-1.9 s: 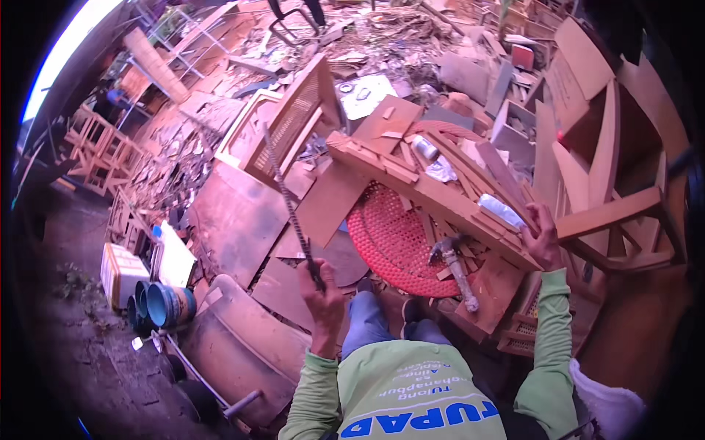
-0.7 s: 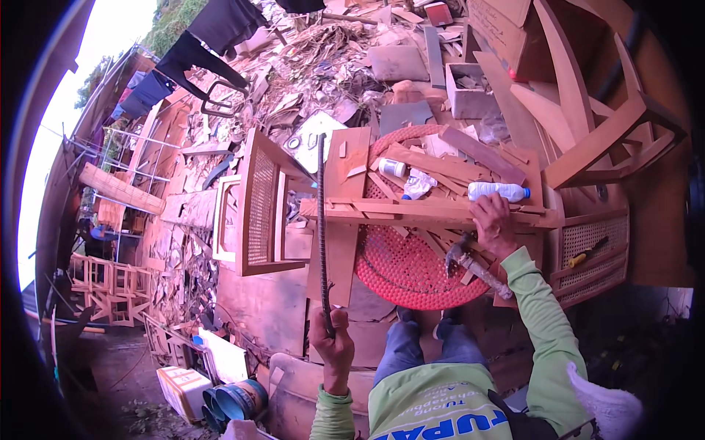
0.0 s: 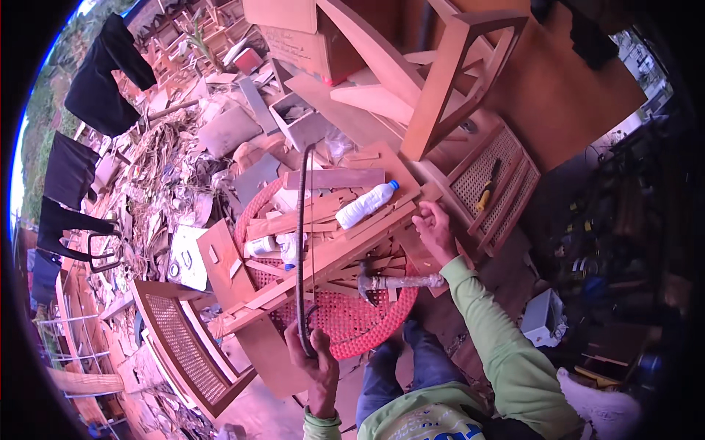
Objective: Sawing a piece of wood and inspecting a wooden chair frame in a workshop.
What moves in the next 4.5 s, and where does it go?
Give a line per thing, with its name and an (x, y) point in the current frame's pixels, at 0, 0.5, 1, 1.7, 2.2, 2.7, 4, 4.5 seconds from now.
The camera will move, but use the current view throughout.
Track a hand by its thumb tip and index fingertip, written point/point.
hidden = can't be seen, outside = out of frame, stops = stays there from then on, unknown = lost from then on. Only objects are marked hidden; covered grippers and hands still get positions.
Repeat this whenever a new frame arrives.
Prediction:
bow saw with rebar frame: (300, 249) (351, 233) (382, 221) (384, 220) (384, 221) (387, 220) (386, 221) (368, 253)
left hand: (314, 330)/(309, 321) (345, 303)/(343, 291) (371, 282)/(367, 263) (377, 281)/(373, 261) (379, 279)/(375, 260) (380, 280)/(378, 260) (378, 284)/(374, 263) (361, 330)/(359, 308)
right hand: (411, 218)/(418, 203) (400, 218)/(408, 207) (401, 209)/(411, 216) (393, 211)/(404, 218) stops

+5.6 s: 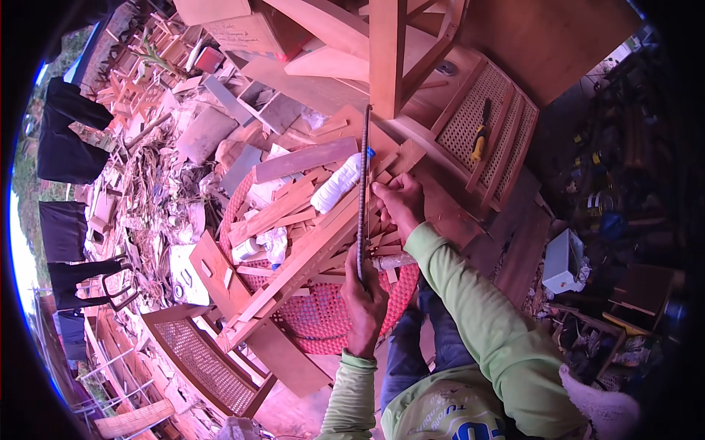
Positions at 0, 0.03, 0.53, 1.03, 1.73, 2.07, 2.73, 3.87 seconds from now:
left hand: (368, 266)/(359, 244) (368, 267)/(359, 246) (369, 275)/(361, 255) (366, 274)/(361, 256) (370, 278)/(359, 257) (365, 279)/(355, 258) (366, 277)/(354, 257) (367, 273)/(361, 252)

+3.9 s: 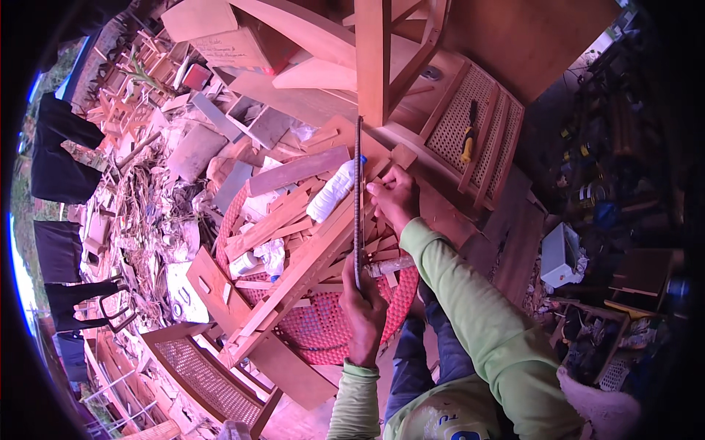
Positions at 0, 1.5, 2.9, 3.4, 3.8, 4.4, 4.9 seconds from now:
bow saw with rebar frame: (357, 205) (360, 203) (357, 238) (357, 253) (357, 237) (354, 241) (350, 200)
left hand: (365, 279)/(358, 259) (365, 282)/(359, 263) (363, 305)/(358, 286) (364, 319)/(358, 301) (365, 306)/(357, 288) (363, 309)/(353, 288) (362, 275)/(352, 255)

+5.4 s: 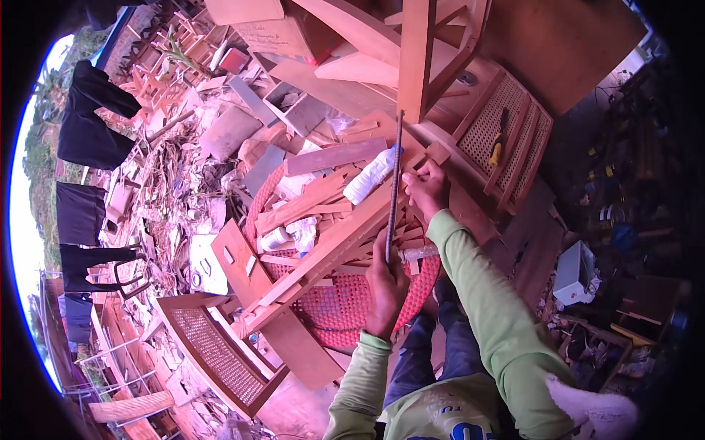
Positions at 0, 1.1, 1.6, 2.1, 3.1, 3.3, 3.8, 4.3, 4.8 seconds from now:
bow saw with rebar frame: (394, 189) (378, 187) (389, 190) (389, 210) (382, 195) (388, 189) (391, 188) (397, 186) (406, 185)
long thin wooden strip: (343, 232) (332, 237) (340, 234) (343, 234) (343, 251) (336, 237) (324, 247) (338, 236) (331, 248)
left hand: (389, 266)/(383, 247) (382, 261)/(378, 244) (383, 257)/(379, 238) (389, 278)/(383, 259) (388, 257)/(380, 239) (384, 249)/(378, 230) (392, 255)/(381, 239) (408, 291)/(398, 275) (388, 284)/(390, 269)
right hand: (400, 176)/(411, 178) (394, 178)/(406, 180) (396, 176)/(408, 179) (399, 180)/(411, 182) (394, 185)/(405, 185) (397, 182)/(408, 183) (373, 205)/(379, 191) (304, 299)/(295, 258) (331, 242)/(327, 223)

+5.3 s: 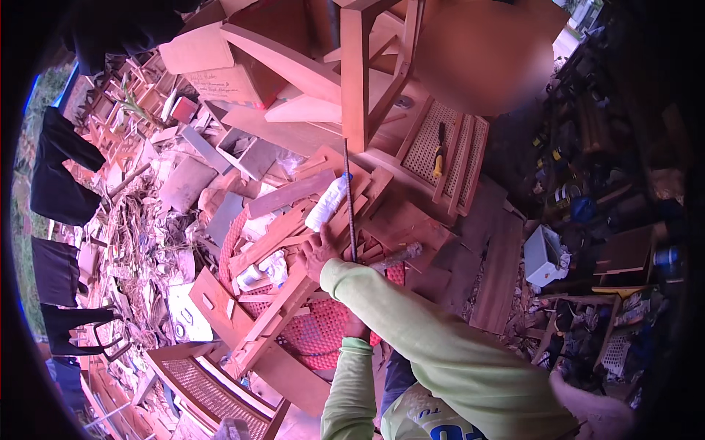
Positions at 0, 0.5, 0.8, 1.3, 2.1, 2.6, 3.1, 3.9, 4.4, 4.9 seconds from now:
bow saw with rebar frame: (350, 207) (347, 211) (347, 209) (341, 212) (341, 213) (344, 218) (307, 261) (345, 327) stops
long thin wooden strip: (308, 262) (309, 253) (309, 263) (308, 263) (310, 258) (309, 260) (307, 269) (299, 276) (266, 330) (277, 276)
left hand: (353, 302)/(355, 290) (361, 272)/(350, 257) (356, 260)/(346, 244) (352, 266)/(342, 249) (355, 276)/(348, 263) (357, 283)/(346, 265) (337, 352)/(322, 332) (323, 375)/(335, 356) (271, 312)/(263, 297) (267, 329)/(258, 320)
right hand: (303, 262)/(303, 251) (298, 269)/(290, 254) (379, 208)/(377, 195) (356, 212)/(355, 207) (362, 212)/(360, 211) (360, 212)/(359, 211) (355, 213)/(347, 207) (363, 321)/(353, 311) (488, 285)/(491, 283) (521, 305)/(522, 302)

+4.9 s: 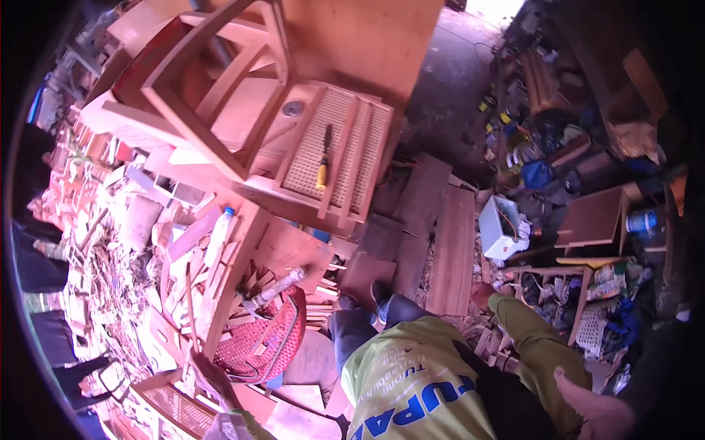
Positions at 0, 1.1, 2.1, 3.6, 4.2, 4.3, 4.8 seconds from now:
long thin wooden strip: (192, 312) (300, 130) (307, 136) (311, 140) (308, 135) (301, 139) (305, 134)
left hand: (201, 355)/(194, 348) (308, 165)/(308, 151) (308, 155)/(307, 141) (307, 153)/(300, 140) (305, 156)/(297, 147) (301, 156)/(292, 147) (308, 154)/(297, 144)
right hand: (471, 293)/(473, 289) (392, 146)/(389, 146) (368, 132)/(364, 129) (332, 87)/(332, 95) (348, 85)/(349, 87) (359, 92)/(359, 92) (340, 97)/(336, 80)

